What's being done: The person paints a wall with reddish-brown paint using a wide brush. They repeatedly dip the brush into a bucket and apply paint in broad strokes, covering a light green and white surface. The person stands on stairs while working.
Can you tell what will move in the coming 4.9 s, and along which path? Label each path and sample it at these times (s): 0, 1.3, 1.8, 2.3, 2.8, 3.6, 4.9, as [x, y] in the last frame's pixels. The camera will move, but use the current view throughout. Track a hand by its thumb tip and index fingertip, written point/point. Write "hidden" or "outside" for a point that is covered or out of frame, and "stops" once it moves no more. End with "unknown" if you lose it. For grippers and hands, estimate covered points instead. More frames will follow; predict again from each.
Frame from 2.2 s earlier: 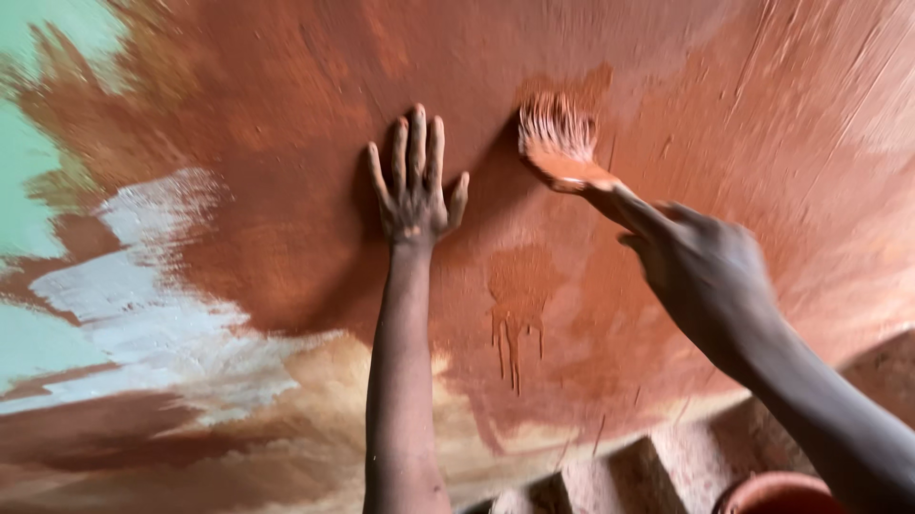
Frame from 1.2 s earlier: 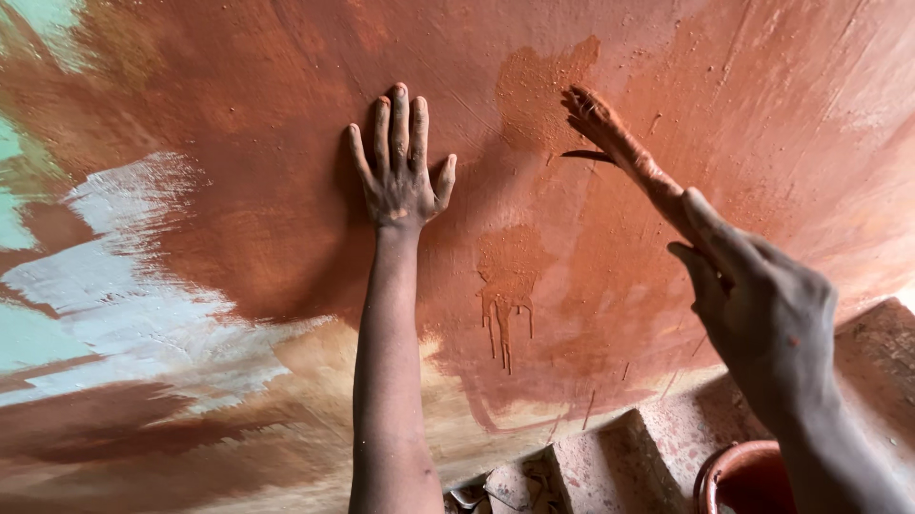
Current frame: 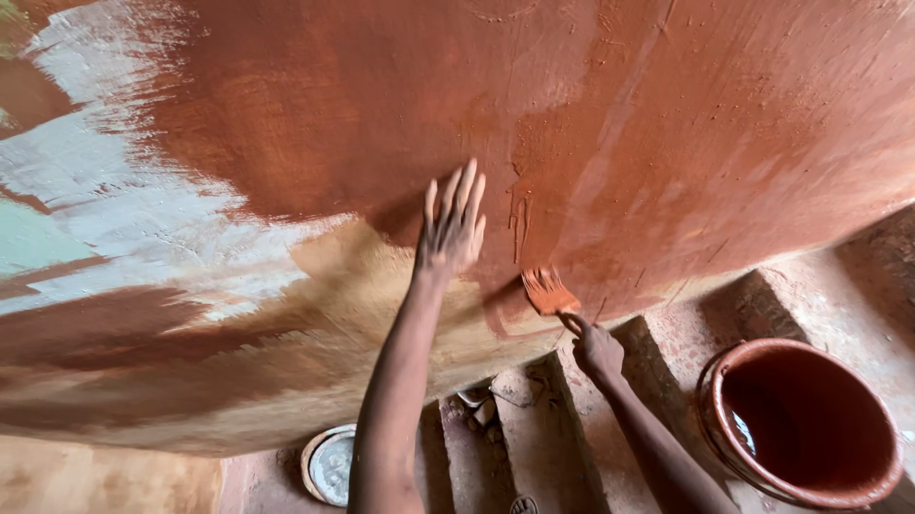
wide paintbrush: [556, 301] [532, 287] [592, 140] outside [639, 218] [547, 134] [400, 186]
left hand: [484, 219]/[478, 174] [448, 221]/[442, 186] [432, 222]/[430, 183] [428, 226]/[428, 189] [460, 242]/[430, 199] [589, 196]/[597, 154] [446, 241]/[436, 218]
right hand: [579, 335]/[569, 311] [552, 319]/[542, 300] [644, 172]/[600, 161] [732, 53]/[745, 3] [677, 248]/[657, 227] [617, 162]/[608, 175] [635, 130]/[636, 120]

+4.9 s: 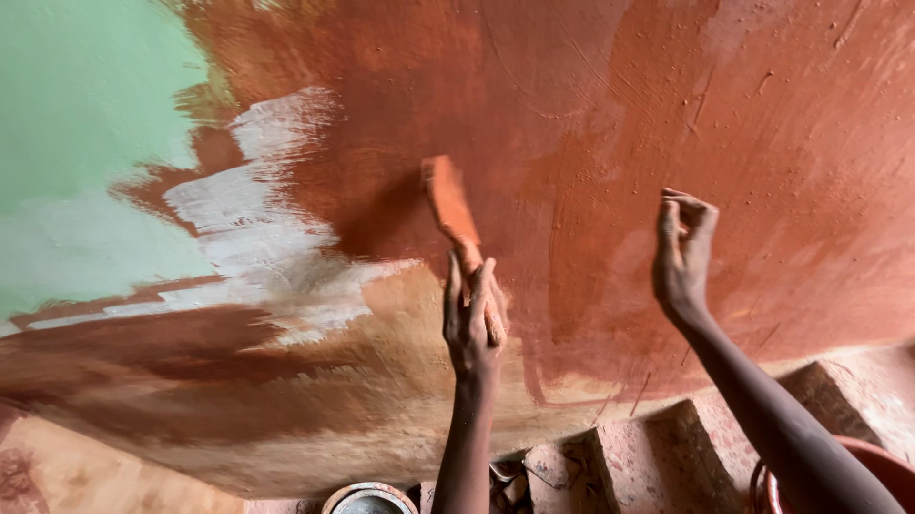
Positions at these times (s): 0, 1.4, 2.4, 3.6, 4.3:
wide paintbrush: [460, 231] [372, 230] [611, 188] [779, 151] outside
left hand: [493, 282]/[487, 262] [460, 261]/[454, 220] [630, 258]/[626, 211] [653, 178]/[673, 130] [562, 143]/[557, 71]
right hand: [670, 206]/[672, 196] [673, 208]/[687, 201] [637, 228]/[647, 188] [784, 226]/[778, 218] outside

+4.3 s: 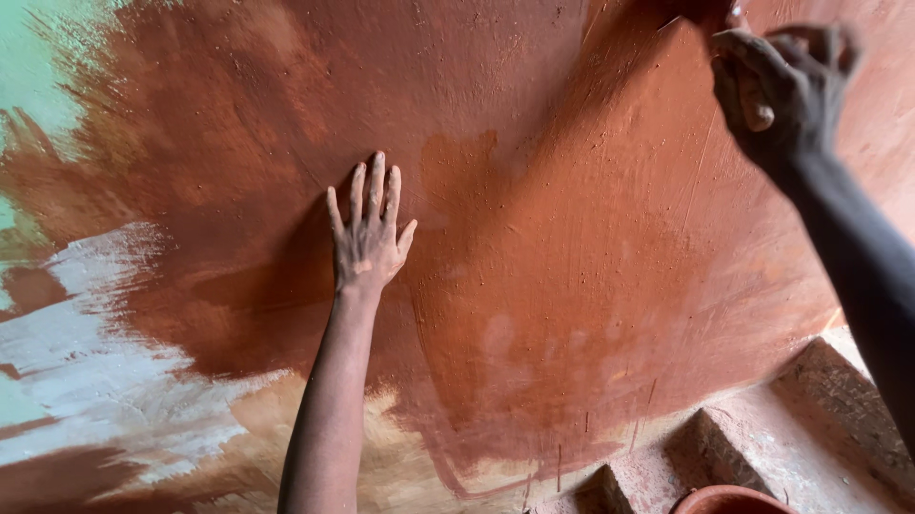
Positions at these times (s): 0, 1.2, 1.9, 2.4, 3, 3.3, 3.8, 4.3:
wide paintbrush: [733, 29] [549, 207] [544, 264] [559, 315] [501, 312] [432, 321] [440, 326] [439, 339]
left hand: [415, 223]/[393, 166] [418, 227]/[393, 179] [395, 290]/[371, 247] [395, 350]/[375, 313] [347, 374]/[330, 333] [392, 385]/[383, 346] [439, 355]/[457, 369] [431, 363]/[445, 373]
right hand: [721, 79]/[721, 61] [557, 270]/[544, 257] [529, 307]/[519, 292] [565, 352]/[563, 335] [506, 354]/[494, 342] [431, 374]/[427, 356] [446, 386]/[454, 351] [441, 436]/[445, 359]

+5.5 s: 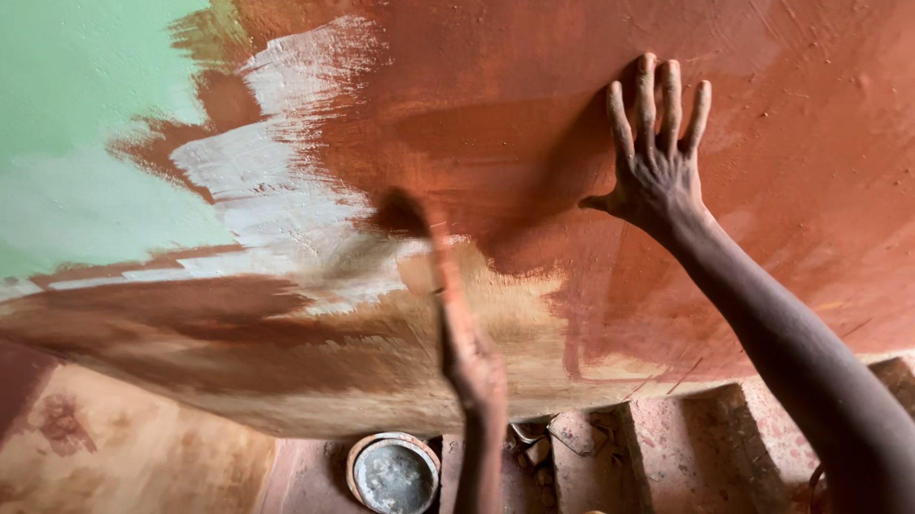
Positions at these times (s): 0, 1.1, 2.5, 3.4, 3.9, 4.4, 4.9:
wide paintbrush: [440, 250] [496, 217] [479, 279] [538, 202] [619, 223] [703, 194] [656, 196]
left hand: [478, 318]/[452, 289] [481, 276]/[488, 256] [489, 331]/[473, 323] [559, 255]/[550, 249] [634, 269]/[610, 257] [697, 236]/[689, 228] [635, 256]/[624, 243]
right hand: [581, 206]/[615, 81] [591, 210]/[606, 84] [590, 217]/[604, 94] [634, 333]/[654, 236] [633, 252]/[633, 235] [721, 237]/[719, 217] [669, 273]/[661, 228]

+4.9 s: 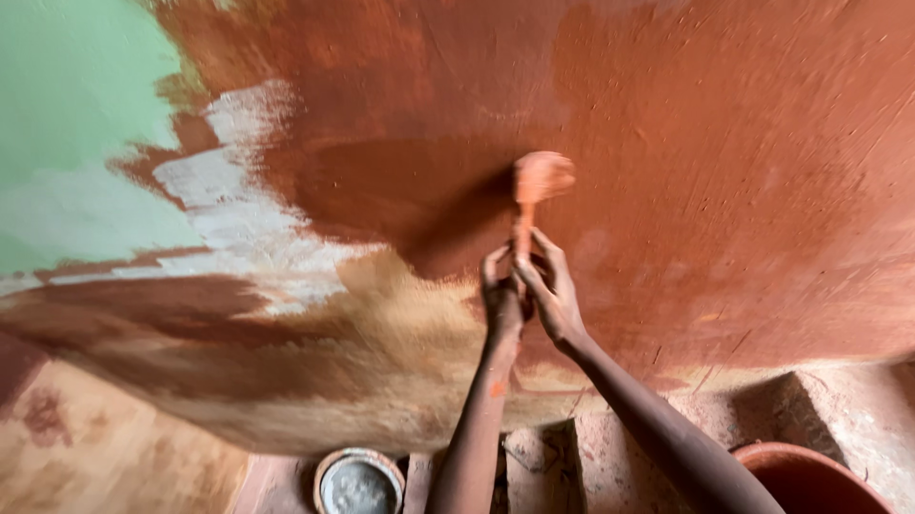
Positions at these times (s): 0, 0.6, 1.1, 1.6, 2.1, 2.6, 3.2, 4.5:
wide paintbrush: [528, 207] [534, 282] [553, 330] [515, 230] [492, 338] [518, 200] [479, 256] [601, 220]
left hand: [516, 255]/[515, 247] [534, 318]/[528, 305] [465, 312]/[469, 314] [435, 293]/[452, 311] [443, 274]/[453, 263] [414, 268]/[426, 258] [401, 251]/[413, 253] [445, 270]/[455, 257]
right hand: [525, 263]/[536, 233] [542, 315]/[529, 329] [540, 352]/[547, 363] [521, 248]/[505, 264] [497, 342]/[488, 358] [533, 218]/[512, 236] [501, 249]/[473, 254] [597, 245]/[583, 256]

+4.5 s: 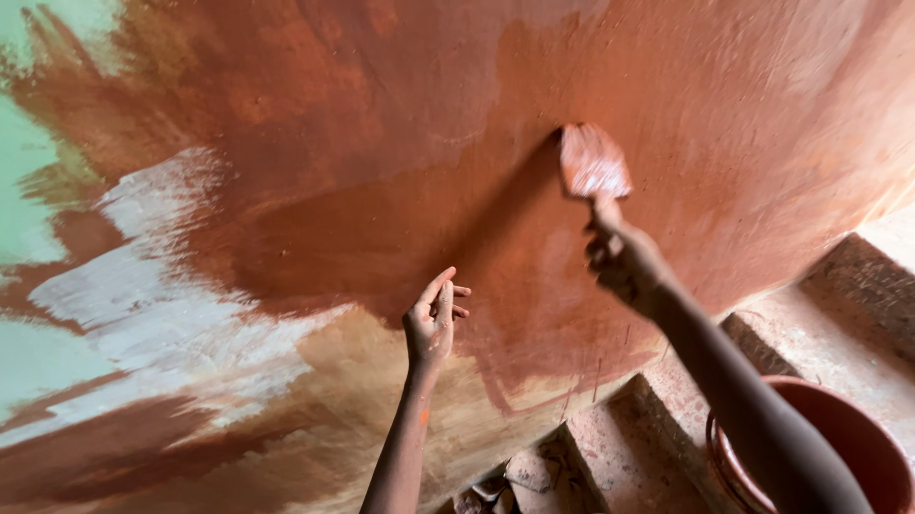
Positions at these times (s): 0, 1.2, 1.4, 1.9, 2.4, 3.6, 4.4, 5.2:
wide paintbrush: [599, 188] outside outside outside outside outside outside outside
left hand: [447, 285]/[451, 269] outside outside outside [628, 24]/outside outside outside outside
right hand: [603, 214]/[588, 230] outside outside outside outside outside outside outside

